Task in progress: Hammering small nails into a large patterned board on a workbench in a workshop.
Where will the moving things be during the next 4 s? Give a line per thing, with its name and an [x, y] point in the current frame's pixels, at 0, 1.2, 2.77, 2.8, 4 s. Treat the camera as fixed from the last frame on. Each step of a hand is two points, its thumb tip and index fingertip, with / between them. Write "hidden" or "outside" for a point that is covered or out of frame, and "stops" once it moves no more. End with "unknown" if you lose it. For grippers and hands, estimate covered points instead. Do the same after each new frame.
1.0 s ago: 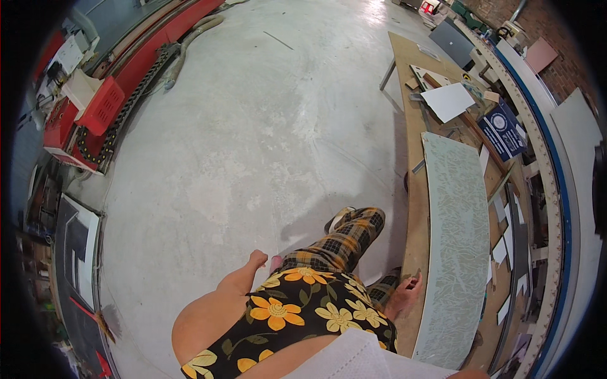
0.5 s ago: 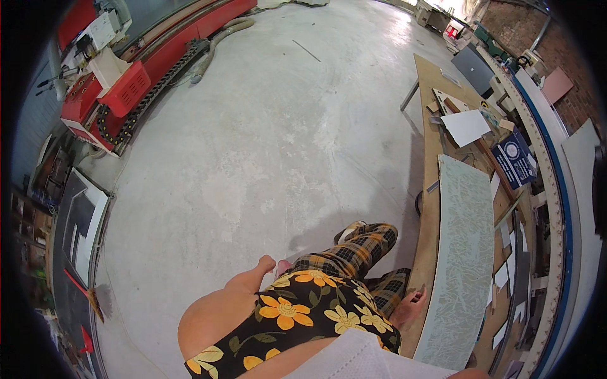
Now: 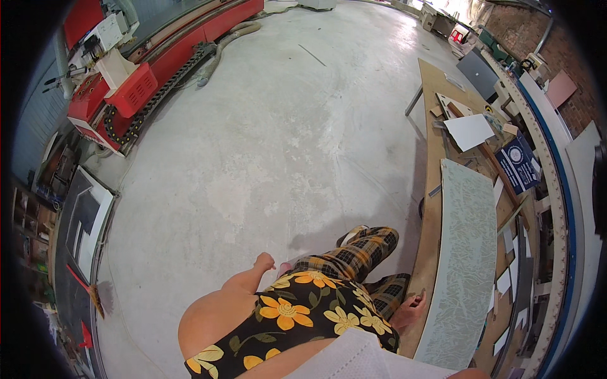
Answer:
small metal nail: [422, 294] [424, 315] hidden hidden hidden
left hand: [273, 267]/[270, 265] [352, 240]/[351, 231] [372, 258]/[394, 234] [372, 258]/[394, 234] [367, 247]/[381, 220]
right hand: [415, 298]/[424, 292] [416, 319]/[426, 317] [400, 368]/[409, 372] [399, 369]/[409, 373] [349, 357]/[378, 377]

